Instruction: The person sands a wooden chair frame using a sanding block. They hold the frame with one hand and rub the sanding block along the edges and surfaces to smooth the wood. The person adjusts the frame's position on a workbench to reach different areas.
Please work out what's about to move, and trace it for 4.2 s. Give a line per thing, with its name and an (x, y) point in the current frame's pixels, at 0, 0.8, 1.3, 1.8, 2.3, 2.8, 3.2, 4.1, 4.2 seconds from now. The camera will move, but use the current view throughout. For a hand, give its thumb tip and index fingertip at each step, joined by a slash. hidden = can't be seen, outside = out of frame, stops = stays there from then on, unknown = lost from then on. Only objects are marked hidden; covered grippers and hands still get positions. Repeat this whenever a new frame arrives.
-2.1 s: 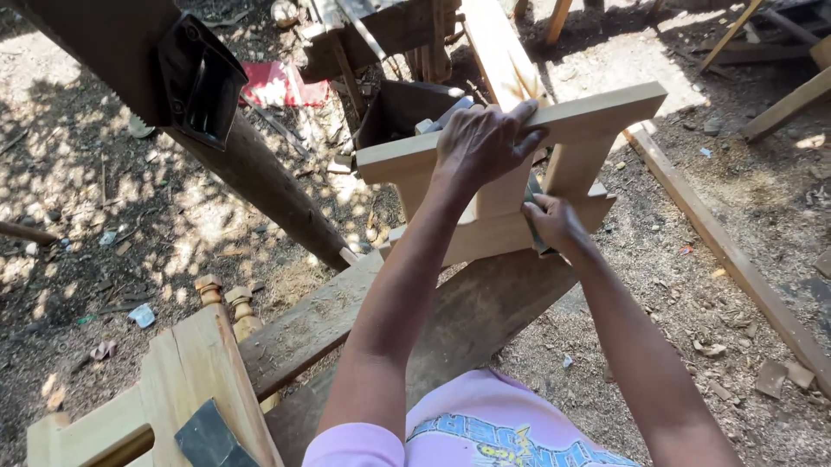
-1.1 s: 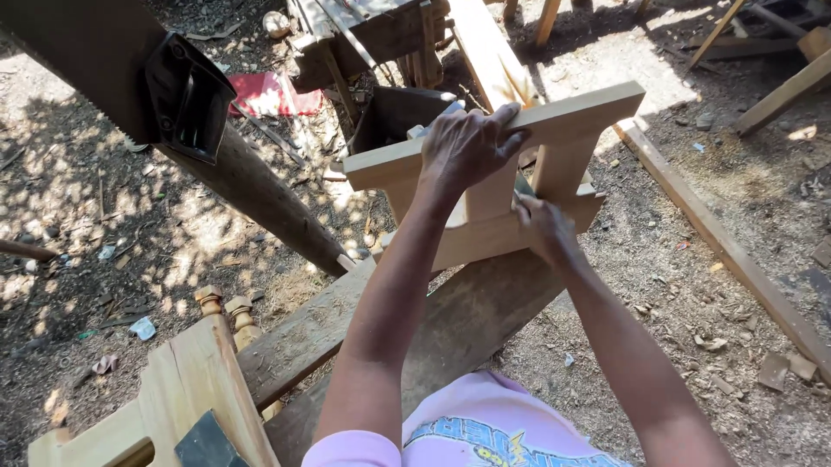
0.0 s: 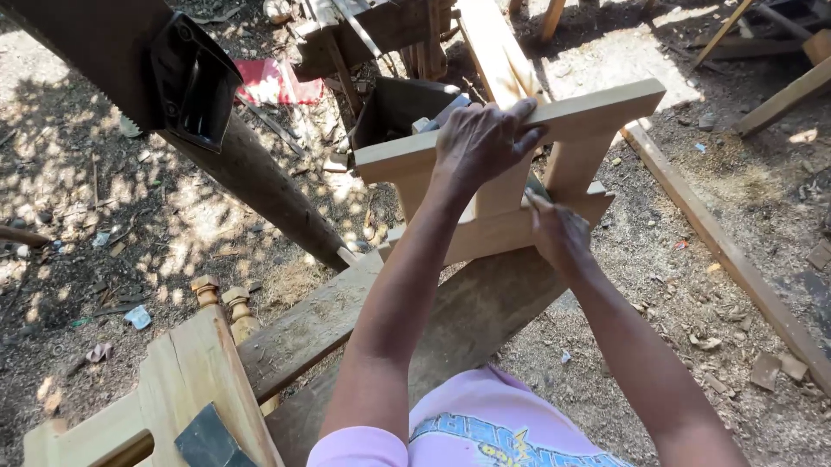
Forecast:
slotted wooden chair frame: (501, 191) (502, 193) (502, 190) (501, 195) (508, 193) (508, 189) (515, 183) (518, 178) (519, 176)
folded gray-green sanding block: (535, 193) (536, 218) (538, 214) (529, 216) (532, 200) (530, 212) (526, 212) (521, 219) (525, 197)
left hand: (544, 133)/(524, 112) (544, 130)/(525, 112) (547, 135)/(530, 105) (544, 132)/(524, 114) (546, 129)/(526, 108) (547, 124)/(532, 99) (544, 128)/(535, 95) (535, 127)/(526, 96) (536, 126)/(525, 95)
right hand: (534, 218)/(531, 202) (525, 202)/(520, 207) (525, 209)/(522, 210) (523, 218)/(522, 212) (521, 222)/(521, 213) (522, 225)/(526, 207) (550, 229)/(537, 213) (522, 214)/(510, 220) (517, 216)/(517, 205)

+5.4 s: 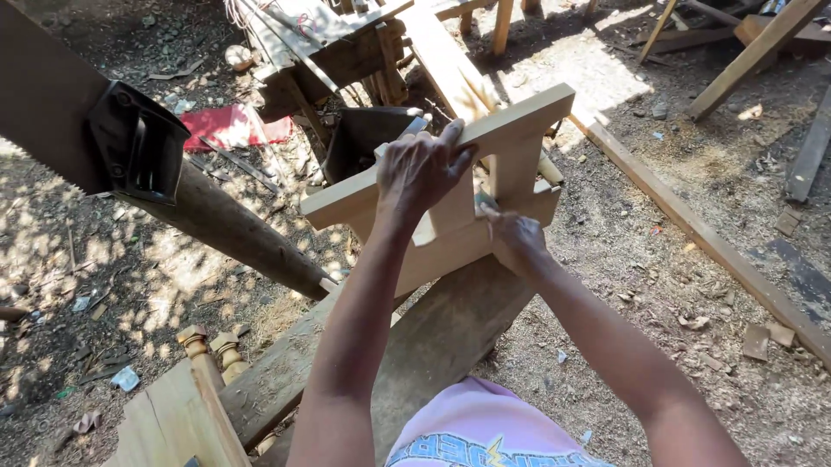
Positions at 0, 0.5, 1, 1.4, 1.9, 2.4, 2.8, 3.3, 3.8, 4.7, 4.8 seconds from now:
folded gray-green sanding block: (486, 205) (485, 205) (484, 214) (484, 212) (491, 236) (488, 233) (487, 226) (484, 230) (484, 208) (494, 223) (489, 211)
left hand: (475, 147)/(455, 128) (480, 160)/(460, 134) (478, 161)/(456, 133) (482, 166)/(462, 132) (481, 167)/(461, 134) (478, 166)/(462, 134) (478, 168)/(464, 131) (472, 153)/(454, 126) stops
right hand: (492, 217)/(482, 208) (484, 221)/(483, 218) (482, 223)/(481, 225) (479, 224)/(479, 224) (474, 220)/(474, 225) (480, 229)/(475, 231) (479, 234)/(475, 232) (476, 235)/(475, 226) (482, 231)/(481, 212) (500, 236)/(488, 213) (495, 230)/(485, 208)

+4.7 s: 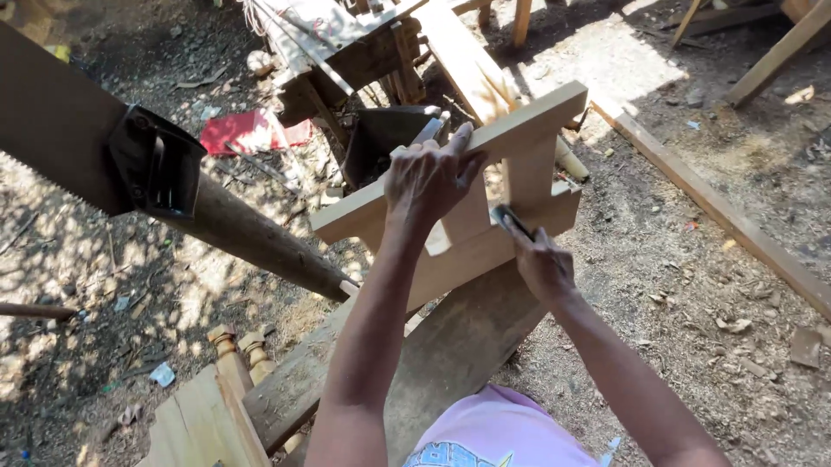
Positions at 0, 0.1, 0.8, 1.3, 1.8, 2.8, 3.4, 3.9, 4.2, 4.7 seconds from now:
folded gray-green sanding block: (510, 223) (504, 211) (480, 269) (435, 259) (437, 269) (440, 258) (437, 236) (450, 254) (443, 241) (443, 244)
left hand: (483, 155)/(463, 123) (482, 154)/(460, 122) (474, 150)/(454, 124) (477, 157)/(453, 136) (480, 159)/(458, 130) (468, 143)/(447, 122) (464, 139)/(443, 127) (466, 139)/(441, 131) (470, 144)/(441, 137) (475, 149)/(444, 136)
right hand: (516, 236)/(503, 213) (511, 230)/(500, 208) (477, 286)/(476, 284) (426, 251)/(425, 245) (428, 254)/(424, 257) (438, 275)/(435, 257) (448, 264)/(437, 241) (448, 267)/(441, 251) (449, 260)/(434, 241) (442, 260)/(436, 247)

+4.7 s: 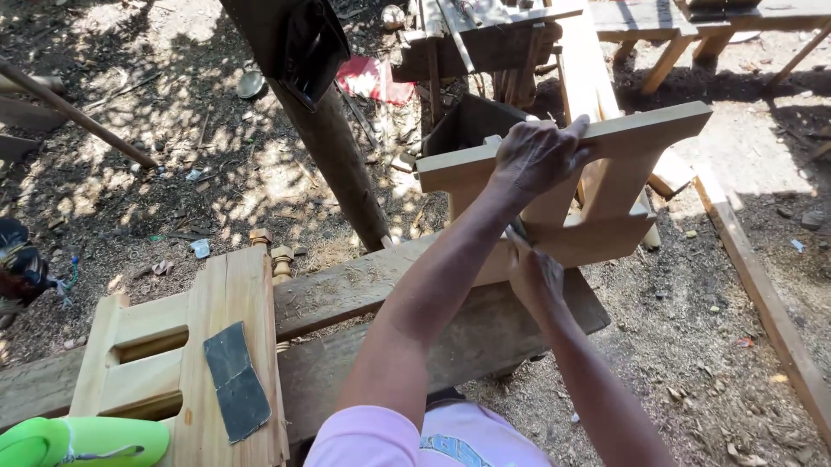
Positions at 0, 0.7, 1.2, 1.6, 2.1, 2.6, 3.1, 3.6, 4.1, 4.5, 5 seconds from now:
slotted wooden chair frame: (549, 205) (563, 229) (563, 226) (565, 225) (568, 220) (565, 221) (557, 216) (552, 200) (541, 197) stops
folded gray-green sanding block: (517, 231) (520, 272) (515, 279) (511, 285) (529, 284) (520, 276) (512, 258) (514, 229) (510, 230) hidden hidden
left hand: (600, 150)/(574, 128) (613, 178)/(604, 141) (616, 179)/(604, 141) (618, 180)/(606, 141) (620, 179)/(606, 145) (615, 175)/(602, 139) (606, 161)/(595, 127) (600, 153)/(583, 126) (592, 147)/(582, 120) (587, 163)/(587, 129) (588, 161)/(591, 124)
right hand: (509, 245)/(508, 231) (512, 260)/(520, 254) (510, 251)/(517, 252) (510, 253)/(503, 259) (513, 251)/(512, 254) (510, 262)/(507, 261) (505, 264)/(507, 247) (508, 252)/(507, 231) (506, 241)/(506, 217) (497, 256)/(506, 255) (488, 263)/(494, 264)

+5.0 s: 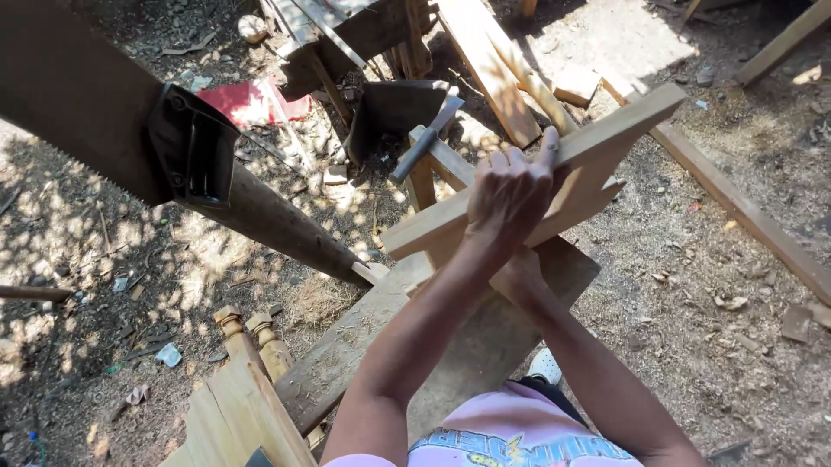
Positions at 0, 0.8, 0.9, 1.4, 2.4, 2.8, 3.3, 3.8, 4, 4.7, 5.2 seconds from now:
folded gray-green sanding block: hidden (493, 270) (494, 272) (491, 244) (499, 255) (506, 273) (504, 269) stops
left hand: (561, 160)/(546, 122) (558, 159)/(539, 121) (559, 157)/(539, 121) (559, 147)/(533, 110) (558, 145)/(534, 113) (558, 151)/(536, 112) (556, 151)/(535, 114) (557, 148)/(537, 109) (559, 150)/(542, 113) stops
right hand: (490, 280)/(494, 276) (485, 264)/(485, 255) (487, 264)/(489, 259) (484, 247)/(483, 244) (491, 262)/(491, 246) (483, 252)/(490, 230) (485, 251)/(489, 249) (520, 257)/(515, 252) (497, 273)/(496, 262) (489, 268)/(495, 265) (496, 276)/(494, 257)

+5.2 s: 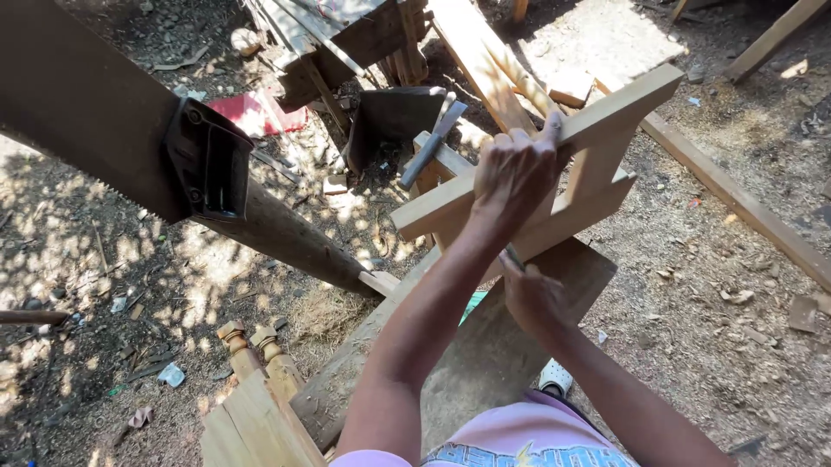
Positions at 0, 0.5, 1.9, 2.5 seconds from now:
folded gray-green sanding block: (513, 258) (514, 253) (502, 244) (621, 295)
right hand: (506, 270)/(502, 252) (523, 277)/(511, 246) (500, 267)/(498, 253) (611, 296)/(606, 284)

